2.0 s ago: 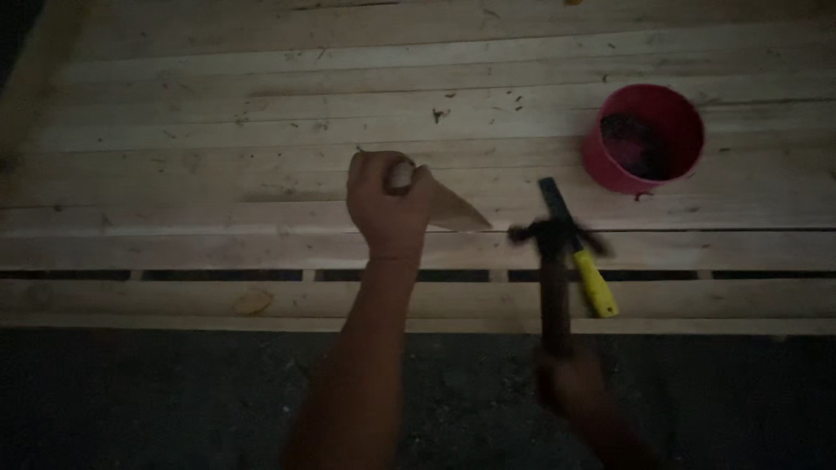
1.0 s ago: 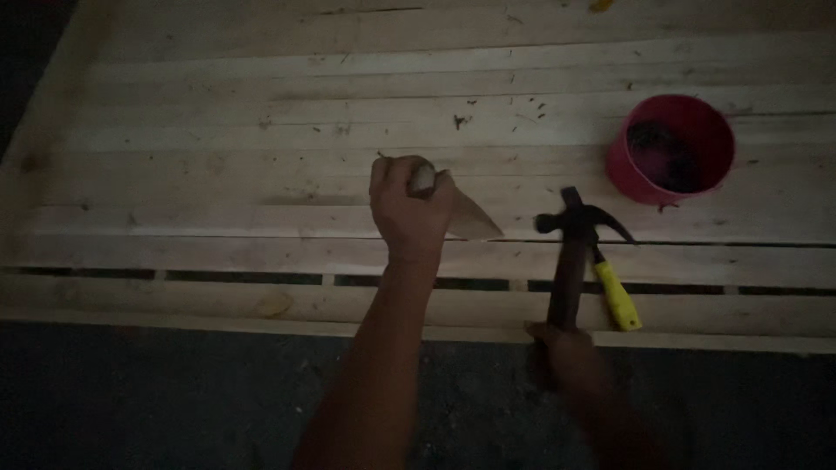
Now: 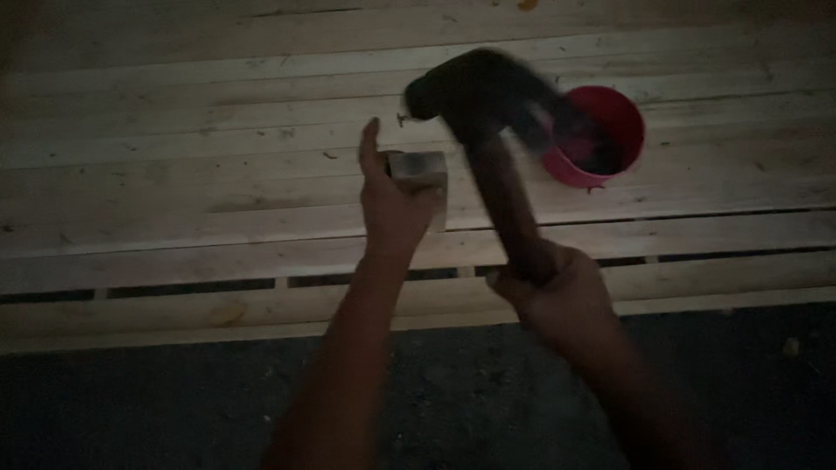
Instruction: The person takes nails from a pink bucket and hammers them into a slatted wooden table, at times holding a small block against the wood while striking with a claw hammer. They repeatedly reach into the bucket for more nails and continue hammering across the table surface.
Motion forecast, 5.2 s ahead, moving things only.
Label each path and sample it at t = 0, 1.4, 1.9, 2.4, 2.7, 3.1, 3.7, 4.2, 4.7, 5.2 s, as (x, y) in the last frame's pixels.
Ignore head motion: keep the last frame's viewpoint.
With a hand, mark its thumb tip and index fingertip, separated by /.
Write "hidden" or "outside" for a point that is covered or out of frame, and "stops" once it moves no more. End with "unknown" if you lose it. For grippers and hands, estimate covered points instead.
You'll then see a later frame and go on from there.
claw hammer with wooden handle: (496, 170) (491, 189) (494, 197) (487, 212) (507, 205) (493, 220) (495, 208) (486, 194) (522, 253) (511, 281)
tapered wooden block: (423, 180) (424, 193) (421, 200) (420, 208) (420, 211) (420, 212) (426, 227) (426, 232) (433, 212) (449, 201)
left hand: (437, 186)/(373, 122) (435, 200)/(375, 130) (436, 209)/(385, 141) (438, 223)/(391, 160) (435, 227)/(415, 192) (440, 226)/(423, 202) (443, 249)/(431, 217) (441, 254)/(432, 223) (435, 221)/(431, 183) (465, 204)/(447, 193)
right hand: (487, 277)/(507, 285) (497, 282)/(516, 288) (490, 292)/(506, 299) (482, 298)/(496, 294) (504, 301)/(520, 306) (504, 305)/(522, 299) (474, 280)/(482, 287) (474, 271)/(480, 278) (509, 317)/(514, 329) (518, 347)/(526, 349)

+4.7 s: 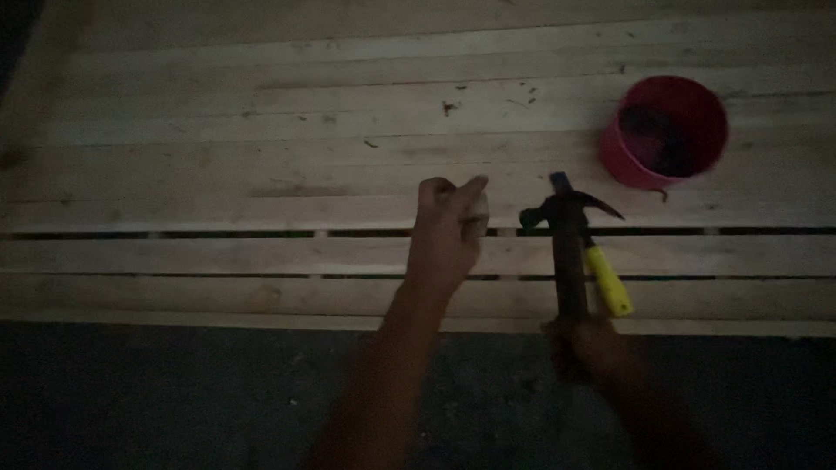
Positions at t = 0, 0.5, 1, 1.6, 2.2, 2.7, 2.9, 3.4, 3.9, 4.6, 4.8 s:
claw hammer with wooden handle: (568, 257) (552, 286) (554, 280) (579, 277) (556, 272) (537, 285) (546, 271) (550, 278) (543, 280) (556, 277) (575, 255)
tapered wooden block: (477, 209) (494, 197) (478, 187) (470, 189) (471, 196) (466, 196) (465, 199) (465, 201) (466, 209) (459, 147) (454, 151)
left hand: (478, 218)/(477, 178) (512, 202)/(493, 189) (499, 197)/(476, 183) (490, 199)/(467, 188) (491, 203)/(467, 195) (489, 209)/(464, 200) (488, 206)/(464, 198) (487, 209)/(465, 198) (486, 213)/(464, 206) (468, 127)/(440, 120) (451, 132)/(427, 129)
right hand: (550, 325)/(554, 338) (556, 356)/(564, 359) (568, 352)/(579, 352) (576, 347)/(583, 352) (549, 338)/(561, 349) (553, 345)/(557, 351) (556, 343)/(568, 337) (564, 344)/(572, 346) (542, 345)/(552, 353) (558, 341)/(566, 350) (567, 329)/(571, 331)

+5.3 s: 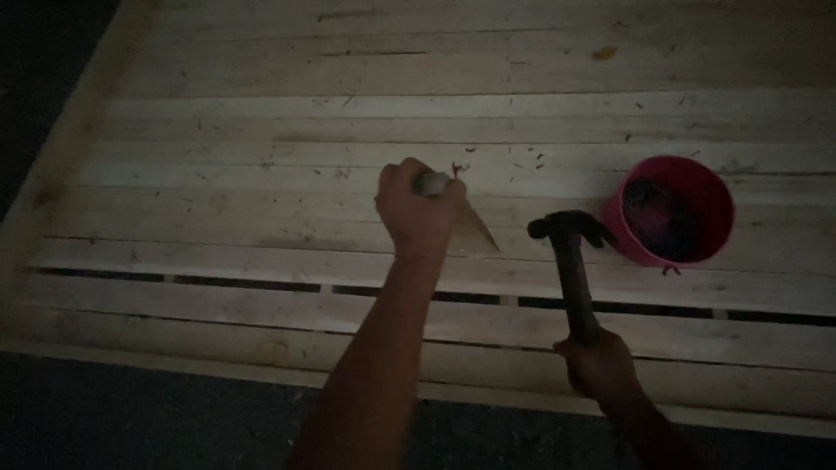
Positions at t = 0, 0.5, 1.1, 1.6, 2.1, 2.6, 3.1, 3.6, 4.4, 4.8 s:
claw hammer with wooden handle: (572, 272) (565, 281) (534, 292) (569, 178) (525, 223) (529, 231) (536, 243) (543, 235) (566, 290) (596, 321)
tapered wooden block: (460, 210) (464, 210) (467, 192) (459, 193) (465, 196) (471, 201) (471, 205) (478, 208) (484, 214) (465, 220)
left hand: (456, 187)/(433, 180) (471, 192)/(452, 188) (488, 188)/(466, 173) (492, 192)/(412, 145) (501, 193)/(413, 144) (510, 200)/(415, 150) (513, 207)/(420, 154) (512, 214)/(426, 155) (513, 216)/(472, 193) (480, 205)/(455, 193)
right hand: (557, 344)/(568, 355) (533, 347)/(542, 355) (506, 343)/(516, 352) (550, 298)/(567, 302) (544, 323)/(557, 313) (553, 338)/(563, 333) (554, 340)/(565, 334) (563, 342)/(579, 337) (569, 365)/(582, 363) (584, 382)/(594, 395)

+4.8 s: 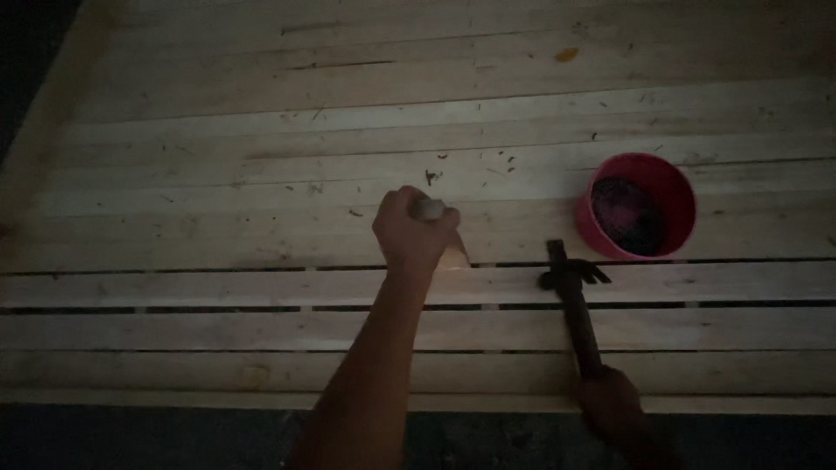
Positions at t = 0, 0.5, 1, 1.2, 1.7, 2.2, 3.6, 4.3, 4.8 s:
claw hammer with wooden handle: (577, 317) (569, 300) (570, 300) (570, 301) (567, 304) (560, 291) (504, 283) (546, 316) (543, 322)
tapered wooden block: (441, 228) (476, 227) (448, 214) (449, 214) (429, 221) (451, 226) (450, 244) (448, 243) (442, 240)
left hand: (455, 213)/(430, 203) (494, 231)/(474, 220) (465, 176)/(442, 169) (465, 172)/(442, 162) (455, 206)/(398, 186) (482, 220)/(432, 197) (479, 236)/(432, 214) (475, 234)/(435, 219) (469, 230)/(428, 218)
right hand: (570, 378)/(580, 390) (566, 365)/(579, 369) (568, 372)/(578, 378) (569, 371)/(580, 382) (551, 382)/(566, 374) (544, 353)/(555, 366) (495, 339)/(513, 344) (542, 381)/(559, 371) (539, 380)/(554, 372)

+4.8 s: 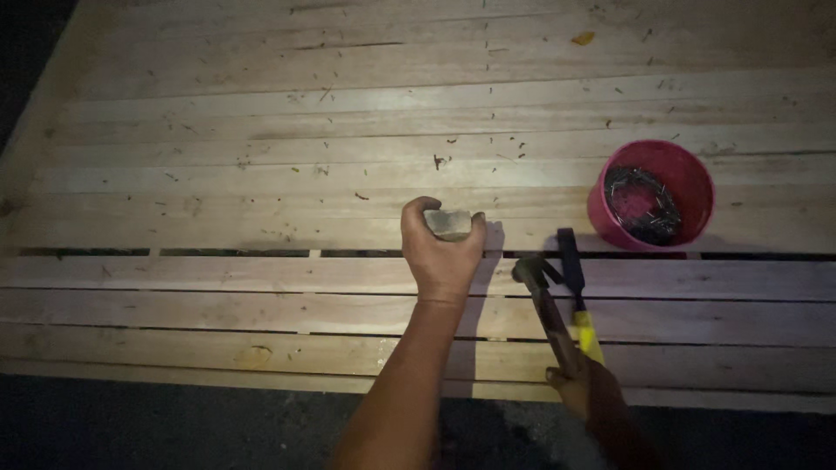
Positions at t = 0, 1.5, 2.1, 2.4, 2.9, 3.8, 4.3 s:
claw hammer with wooden handle: (549, 313) (549, 312) (556, 291) (541, 304) (533, 304) (536, 289) (537, 290)
tapered wooden block: (449, 225) (432, 240) (438, 241) (445, 235) (448, 237) (447, 237) (441, 236)
left hand: (478, 215)/(436, 202) (463, 231)/(419, 222) (470, 233)/(428, 222) (475, 228)/(433, 215) (477, 229)/(434, 215) (478, 230)/(435, 218) (470, 226)/(428, 216)
right hand: (543, 370)/(558, 364) (546, 374)/(560, 369) (534, 355)/(544, 363) (535, 358)/(555, 360) (531, 362)/(548, 373) (536, 346)/(550, 354) (536, 347)/(558, 356)

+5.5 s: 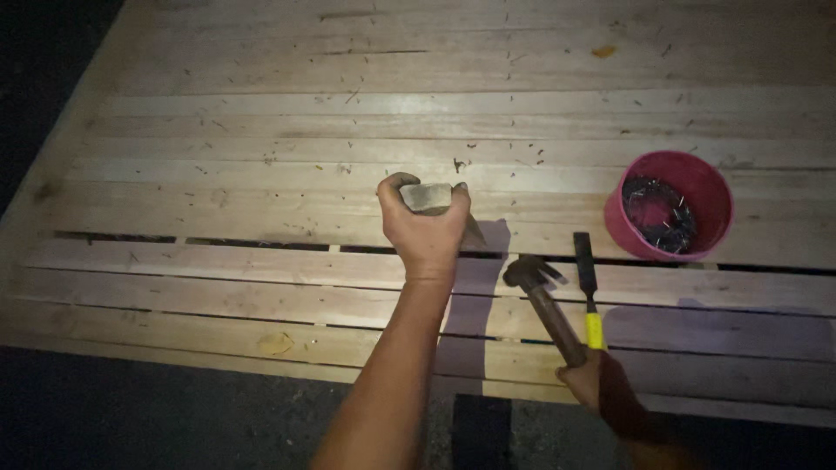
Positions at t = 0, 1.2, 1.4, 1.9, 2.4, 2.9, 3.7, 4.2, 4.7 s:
claw hammer with wooden handle: (546, 308) (546, 311) (563, 266) (524, 228) (557, 159) (517, 205) (543, 175) (554, 186) (523, 213)
tapered wooden block: (435, 204) (442, 170) (452, 165) (449, 164) (467, 163) (454, 170) (456, 172) (458, 175) (459, 182)
left hand: (460, 186)/(414, 181) (468, 154)/(422, 147) (481, 153)/(436, 145) (477, 152)/(432, 144) (497, 170)/(424, 115) (494, 171)/(402, 118) (486, 177)/(402, 124) (488, 181)/(408, 128) (490, 181)/(412, 124)
right hand: (556, 372)/(572, 368) (548, 368)/(559, 378) (539, 319)/(550, 333) (496, 288)/(504, 293) (532, 250)/(546, 246) (513, 277)/(530, 259) (525, 269)/(550, 272) (528, 275)/(548, 279) (529, 291)/(546, 290)

